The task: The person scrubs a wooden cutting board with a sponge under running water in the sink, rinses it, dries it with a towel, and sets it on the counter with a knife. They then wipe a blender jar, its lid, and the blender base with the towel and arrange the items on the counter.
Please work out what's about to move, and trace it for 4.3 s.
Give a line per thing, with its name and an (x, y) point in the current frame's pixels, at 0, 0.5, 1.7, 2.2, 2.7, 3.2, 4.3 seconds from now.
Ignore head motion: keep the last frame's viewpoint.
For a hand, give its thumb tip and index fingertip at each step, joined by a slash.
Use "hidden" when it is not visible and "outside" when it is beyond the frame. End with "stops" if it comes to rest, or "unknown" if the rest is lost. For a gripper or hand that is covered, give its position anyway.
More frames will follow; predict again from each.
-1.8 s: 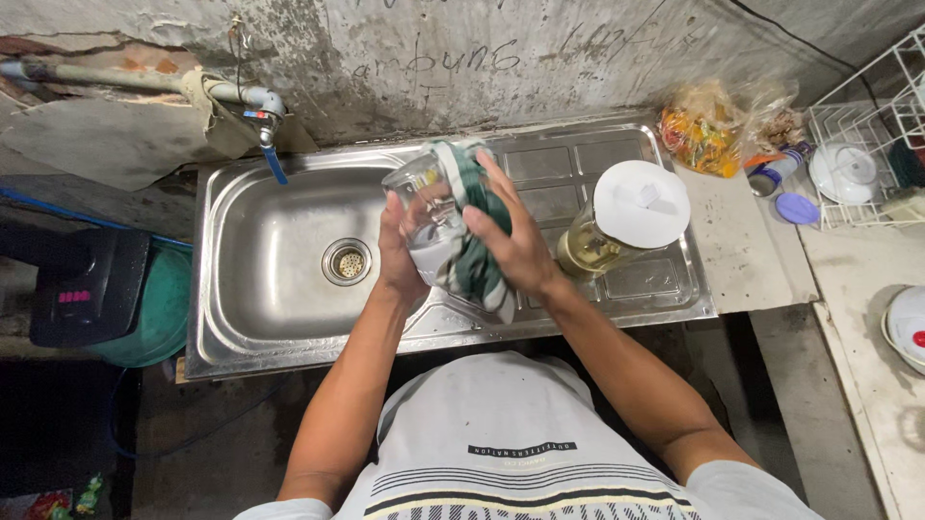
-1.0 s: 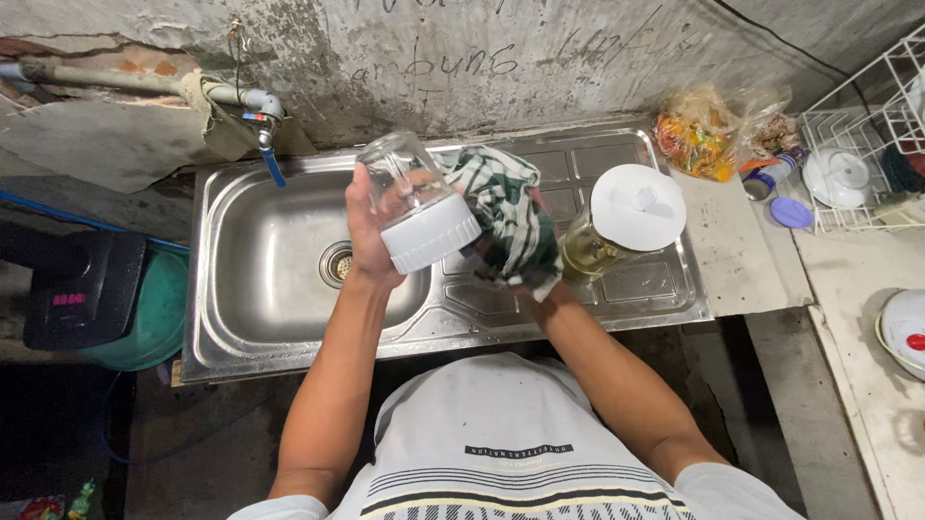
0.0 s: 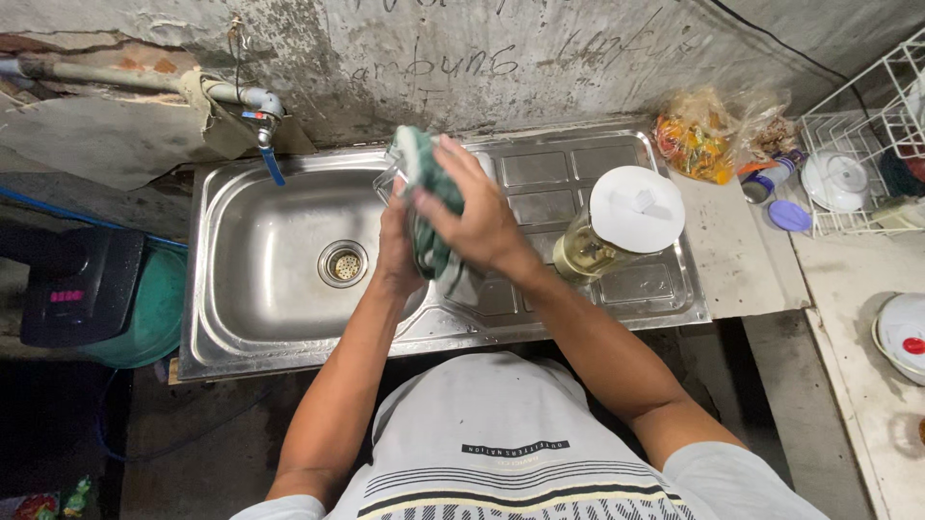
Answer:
small clear grinder cup with white base: (405, 185) (403, 188) (393, 186) (392, 187) (395, 194) (408, 209) (456, 221)
green and white checked towel: (434, 214) (456, 219) (450, 217) (470, 251) (457, 226) (461, 189) (688, 310)
left hand: (392, 183)/(439, 172) (395, 177)/(443, 176) (357, 161)/(417, 155) (351, 182)/(415, 162) (357, 173)/(413, 166) (387, 174)/(433, 173) (424, 206)/(473, 190)
right hand: (419, 192)/(434, 147) (439, 242)/(439, 184) (434, 244)/(445, 212) (470, 195)/(444, 215) (449, 262)/(442, 234) (468, 241)/(446, 209) (708, 313)/(685, 304)

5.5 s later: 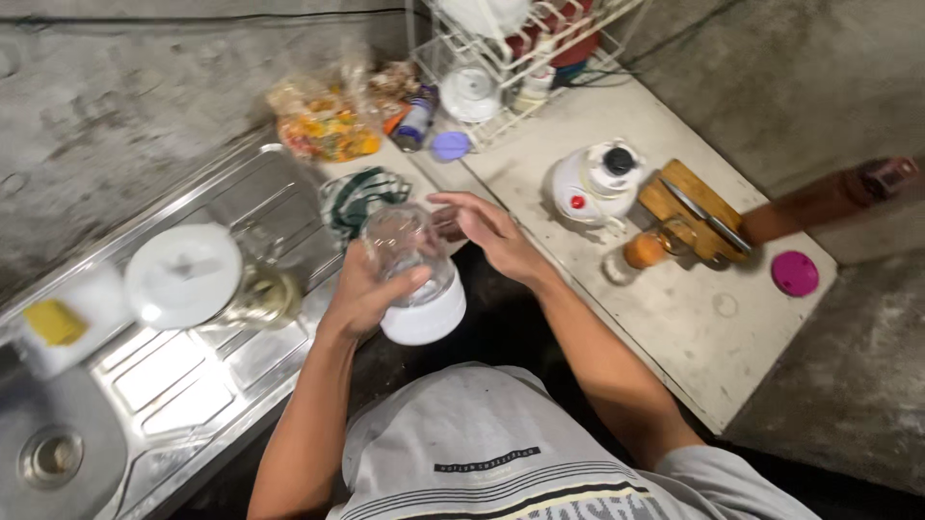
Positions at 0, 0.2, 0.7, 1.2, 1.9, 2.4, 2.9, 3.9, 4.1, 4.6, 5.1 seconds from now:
small clear grinder cup with white base: (413, 272) (499, 225) (620, 186) (667, 169) (668, 154) (653, 151) (648, 131) stops
green and white checked towel: (361, 199) (361, 199) (361, 199) (361, 199) (361, 199) (361, 199) (361, 199) (374, 183) (336, 203) (286, 243) (321, 184)
large blender jar with white lid and cream base: (214, 283) (214, 283) (214, 283) (214, 283) (214, 283) (214, 283) (214, 283) (242, 280) (247, 274) (226, 223) (316, 198)
left hand: (428, 275)/(424, 234) (550, 218)/(528, 184) (668, 207)/(658, 144) (690, 172)/(697, 122) (699, 155)/(699, 106) (679, 153)/(683, 94) (547, 173)/(532, 159) (264, 321)/(148, 275) (267, 309)/(188, 259) (224, 245)/(192, 205) (302, 190)/(295, 160)
right hand: (462, 222)/(434, 200) (526, 289)/(530, 199) (635, 216)/(667, 153) (683, 174)/(722, 126) (704, 155)/(730, 104) (682, 163)/(739, 98) (622, 169)/(626, 155) (358, 198)/(355, 161) (337, 220)/(325, 193) (273, 309)/(258, 256) (322, 170)/(335, 121)

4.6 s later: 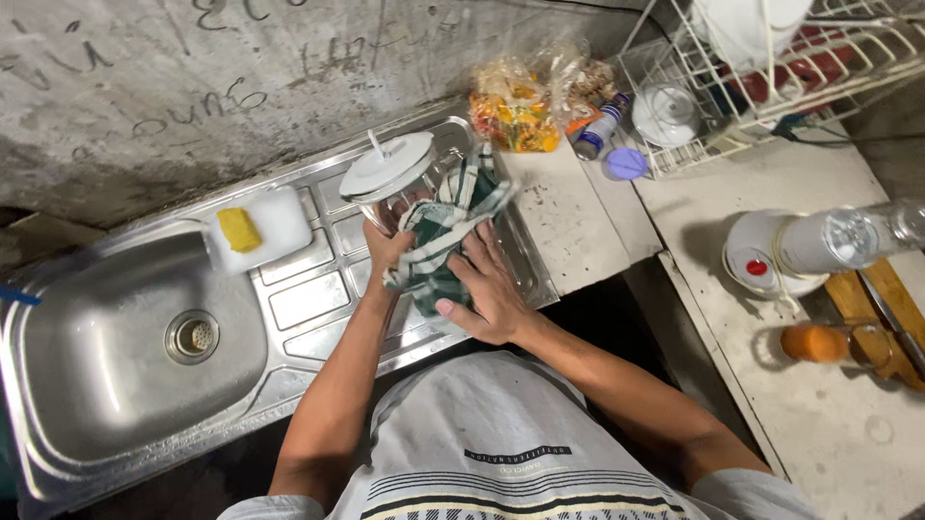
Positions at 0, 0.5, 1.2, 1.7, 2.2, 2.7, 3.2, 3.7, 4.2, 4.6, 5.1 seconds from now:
green and white checked towel: (448, 231) (511, 192) (613, 197) (613, 205) (639, 203) (694, 168) (599, 214) (599, 180) (574, 211) (563, 204) (546, 244)
large blender jar with white lid and cream base: (402, 195) (481, 198) (549, 221) (530, 198) (548, 206) (567, 222) (507, 181) (501, 233) (488, 252) (486, 254) (467, 233)
left hand: (416, 224)/(398, 177) (504, 199)/(500, 166) (597, 211)/(580, 173) (584, 205)/(572, 168) (588, 193)/(575, 152) (606, 217)/(614, 169) (528, 172)/(539, 112) (500, 219)/(517, 172) (475, 246)/(496, 197) (469, 249)/(493, 202) (454, 220)/(468, 182)
right hand: (441, 297)/(444, 244) (546, 193)/(568, 148) (644, 180)/(660, 139) (628, 244)/(636, 186) (680, 173)/(665, 171) (759, 130)/(710, 116) (640, 200)/(605, 186) (625, 137)/(594, 131) (581, 167)/(555, 158) (561, 163)/(543, 158) (559, 220)/(549, 214)

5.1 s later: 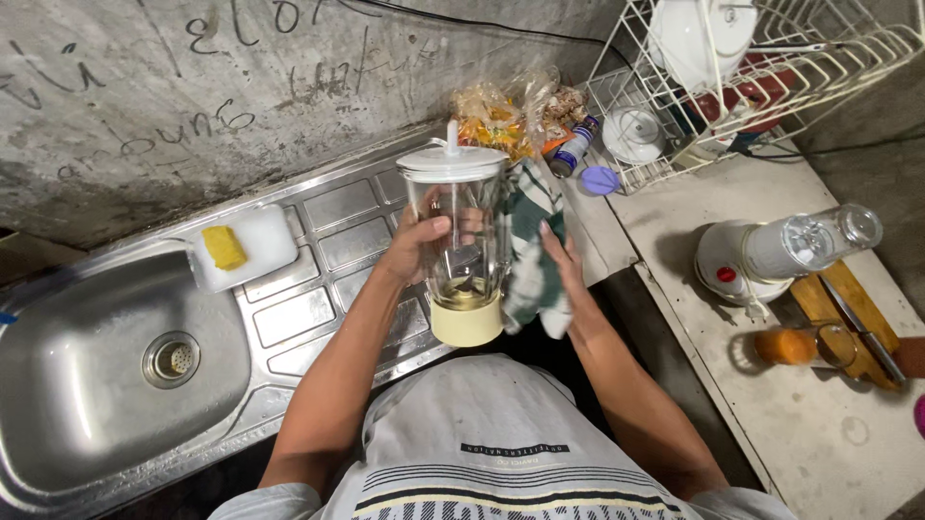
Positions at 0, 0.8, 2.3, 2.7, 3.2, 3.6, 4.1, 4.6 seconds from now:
green and white checked towel: (535, 248) (509, 240) hidden hidden (455, 228) (413, 232) (451, 231) (400, 225)
large blender jar with white lid and cream base: (458, 243) (448, 225) (339, 325) (381, 307) (398, 271) (418, 287) (396, 237) (409, 256)
left hand: (448, 222)/(460, 188) (455, 222)/(436, 182) (206, 321)/(264, 332) (249, 304)/(290, 310) (295, 274)/(335, 292) (341, 232)/(362, 270) (308, 226)/(343, 253) (329, 205)/(349, 246)
right hand: (547, 222)/(537, 218) (508, 225)/(518, 198) (305, 281)/(285, 294) (360, 247)/(337, 265) (456, 205)/(424, 220) (440, 233)/(408, 248) (438, 257)/(437, 227) (371, 271)/(371, 229)

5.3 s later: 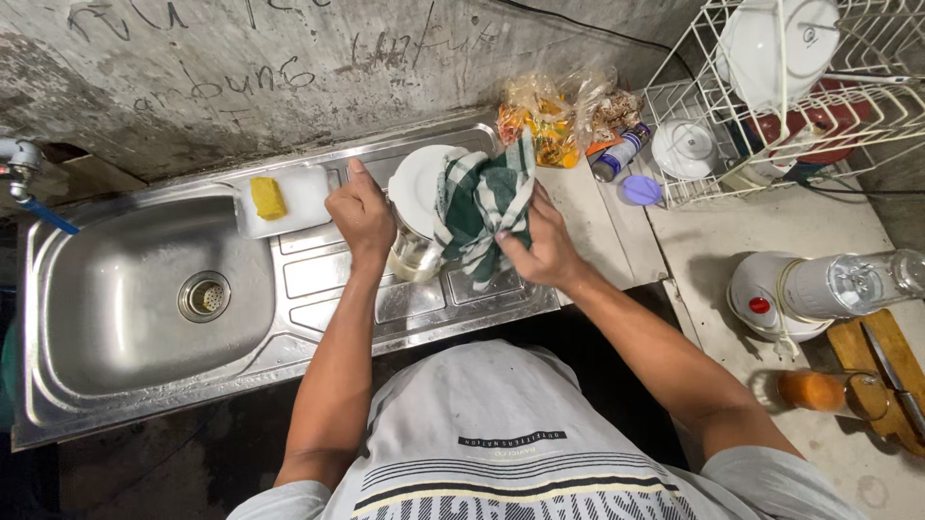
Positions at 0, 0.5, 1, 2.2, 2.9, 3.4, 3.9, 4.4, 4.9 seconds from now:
green and white checked towel: (486, 207) (451, 197) (508, 213) (483, 211) (490, 174) (518, 237) (578, 238) (580, 226) (528, 170)
large blender jar with white lid and cream base: (426, 209) (436, 188) (447, 211) (457, 147) (463, 151) (466, 151) (486, 154) (459, 133) (483, 137)
left hand: (357, 160)/(380, 210) (369, 162)/(382, 210) (370, 150)/(385, 207) (391, 130)/(416, 183) (409, 137)/(424, 189) (398, 128)/(399, 170) (403, 114)/(412, 145) (376, 126)/(393, 155) (425, 138)/(440, 168)
right hand: (503, 232)/(495, 207) (431, 240)/(443, 214) (515, 213)/(512, 193) (469, 260)/(459, 235) (464, 209)/(474, 178) (507, 247)/(514, 225) (520, 203)/(517, 187) (541, 196)/(542, 167) (534, 180)/(530, 164)

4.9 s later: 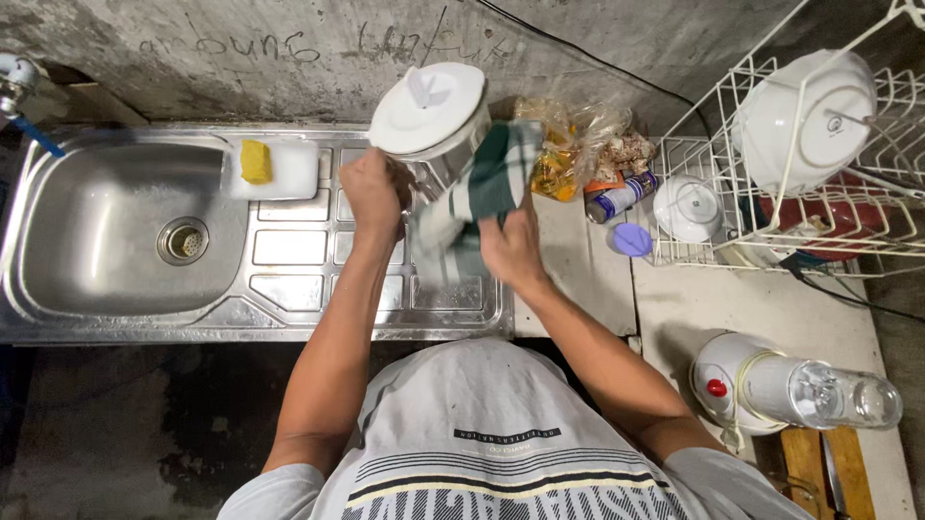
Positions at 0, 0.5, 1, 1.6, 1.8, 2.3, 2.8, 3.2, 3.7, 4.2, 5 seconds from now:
green and white checked towel: (481, 195) (514, 205) (495, 176) (470, 179) (462, 159) (450, 239) (543, 199) (518, 257) (527, 208) (480, 267) (426, 227)
large blender jar with white lid and cream base: (438, 152) (452, 178) (460, 153) (431, 159) (427, 177) (415, 164) (448, 203) (433, 210) (436, 210) (395, 173) (398, 169)
left hand: (375, 139)/(386, 174) (385, 143)/(391, 187) (411, 151)/(426, 203) (388, 158)/(409, 202) (389, 163)/(411, 201) (363, 150)/(372, 193) (380, 148)/(378, 183) (376, 137)/(377, 174) (384, 131)/(392, 165) (319, 111)/(331, 154) (337, 148)/(347, 194)
right hand: (484, 207)/(486, 189) (497, 193)/(497, 181) (461, 197)/(471, 182) (438, 189)/(443, 174) (433, 175)/(461, 148) (433, 252)/(441, 237) (500, 170)/(500, 153) (485, 225)/(485, 201) (482, 183)/(488, 158) (466, 246)/(464, 221) (389, 251)/(394, 247)

